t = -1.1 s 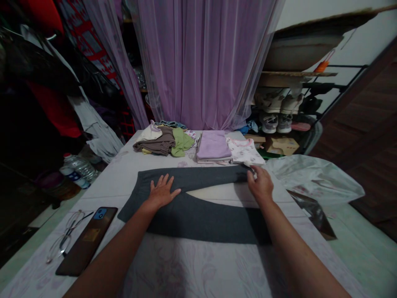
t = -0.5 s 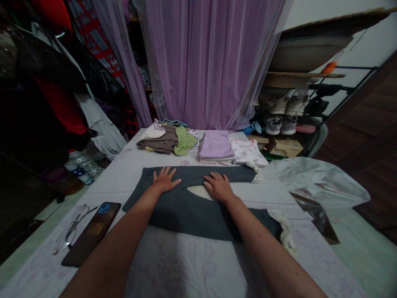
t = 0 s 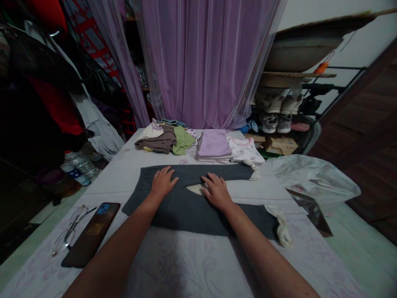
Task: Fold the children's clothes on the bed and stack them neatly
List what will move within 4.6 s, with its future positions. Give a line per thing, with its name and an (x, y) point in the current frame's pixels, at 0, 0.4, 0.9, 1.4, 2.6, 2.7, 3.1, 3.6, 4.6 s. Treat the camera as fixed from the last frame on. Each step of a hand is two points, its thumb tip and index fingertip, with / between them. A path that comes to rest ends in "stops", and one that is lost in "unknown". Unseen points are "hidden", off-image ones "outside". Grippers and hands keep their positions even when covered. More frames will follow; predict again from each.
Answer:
dark gray children's leggings with white ruffled cuffs: (182, 197) (182, 197) (183, 198) (183, 196) (192, 207) (191, 205) (187, 204) (183, 196) (184, 200)
left hand: (176, 177)/(175, 171) (170, 198)/(174, 191) (180, 173)/(180, 166) (179, 165)/(178, 164) (191, 189)/(191, 183) (189, 189)/(191, 183) (187, 194)/(187, 182) (161, 202)/(161, 189) (140, 191)/(142, 193)
right hand: (203, 188)/(201, 179) (199, 204)/(196, 199) (198, 207)/(196, 206) (198, 208)/(194, 208) (252, 171)/(256, 170) (253, 172)/(255, 172) (255, 175)/(259, 171) (267, 209)/(270, 207) (277, 214)/(282, 207)

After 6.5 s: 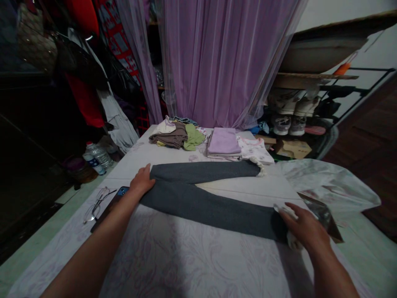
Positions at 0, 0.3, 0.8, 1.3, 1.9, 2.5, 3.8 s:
left hand: (154, 179)/(151, 168) (175, 183)/(175, 179) (176, 174)/(173, 168) (172, 169)/(172, 168) (174, 171)/(174, 167) (176, 181)/(174, 172) (158, 210)/(164, 191)

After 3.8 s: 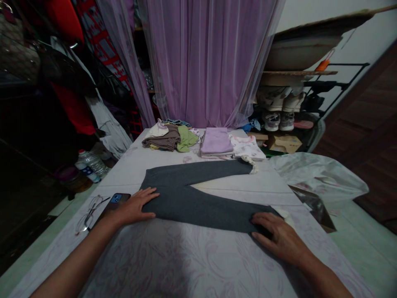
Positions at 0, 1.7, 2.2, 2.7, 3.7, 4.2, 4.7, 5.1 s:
dark gray children's leggings with white ruffled cuffs: (185, 194) (195, 173) (201, 182) (202, 183) (204, 182) (201, 182) (187, 181) (187, 181)
left hand: (153, 215)/(159, 195) (156, 165)/(153, 166) (146, 189)/(151, 184) (154, 174)/(149, 176) (166, 168)/(166, 169) (170, 172)/(170, 167) (176, 183)/(177, 175) (177, 179)/(175, 170)
right hand: (256, 232)/(251, 224) (246, 161)/(248, 159) (274, 186)/(274, 175) unknown

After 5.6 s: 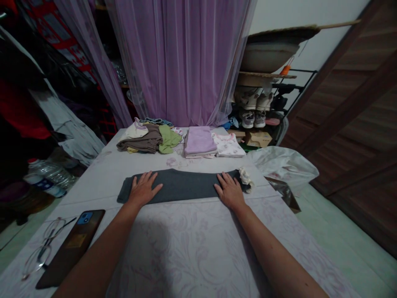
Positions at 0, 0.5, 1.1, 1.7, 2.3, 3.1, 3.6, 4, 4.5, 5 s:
dark gray children's leggings with white ruffled cuffs: (183, 185) (183, 185) (185, 186) (188, 185) (199, 185) (199, 185) (183, 184) stops
left hand: (160, 184)/(157, 174) (139, 182)/(138, 175) (135, 182)/(129, 189) (145, 174)/(142, 173) (182, 179)/(176, 170) (167, 192)/(167, 179) (135, 185)/(120, 183) (159, 186)/(154, 175) (174, 193)/(174, 185) (173, 193)/(175, 185)
right hand: (215, 184)/(216, 175) (217, 184)/(218, 176) (217, 185)/(218, 176) (215, 188)/(215, 178) (214, 189)/(213, 180) (224, 188)/(222, 182) (243, 186)/(249, 190) (240, 182)/(246, 183) (247, 177)/(249, 176) (241, 172)/(244, 169)

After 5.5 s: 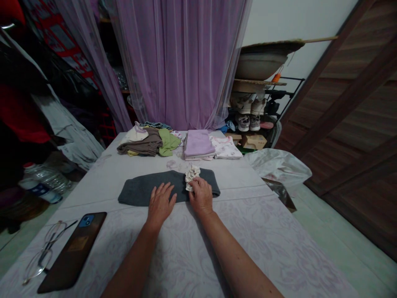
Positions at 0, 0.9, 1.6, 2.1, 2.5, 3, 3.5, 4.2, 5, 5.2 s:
dark gray children's leggings with white ruffled cuffs: (178, 185) (176, 183) (173, 186) (187, 184) (186, 185) (189, 185) (186, 185) (188, 184) (182, 184) (182, 184)
left hand: (174, 194)/(175, 186) (146, 178)/(155, 177) (161, 183)/(158, 177) (180, 181)/(177, 172) (172, 182)/(170, 172) (186, 192)/(187, 179) (179, 183)/(183, 182) (180, 190)/(188, 182) (172, 183)/(177, 181) (171, 185)/(176, 181)
right hand: (193, 190)/(188, 183) (156, 194)/(150, 186) (195, 182)/(196, 175) (211, 179)/(213, 173) (190, 190)/(188, 180) (201, 195)/(202, 179) (205, 196)/(205, 183) (208, 195)/(205, 176) (206, 195)/(199, 181) (206, 195)/(204, 177)

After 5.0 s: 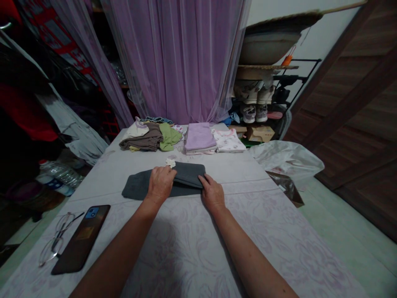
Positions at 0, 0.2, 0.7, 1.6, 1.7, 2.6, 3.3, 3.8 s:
dark gray children's leggings with white ruffled cuffs: (181, 178) (181, 178) (181, 179) (184, 178) (185, 178) (168, 173) (147, 181) (147, 181)
left hand: (171, 177)/(176, 176) (170, 179)/(175, 175) (171, 188)/(175, 182) (175, 180)/(173, 169) (176, 180)/(174, 168) unknown
right hand: (206, 189)/(199, 175) (206, 189)/(205, 172) (204, 186)/(199, 169) (208, 172)/(211, 170) (209, 172)/(211, 171) (168, 163)/(170, 160) (169, 173)/(168, 167) (155, 179)/(171, 171)

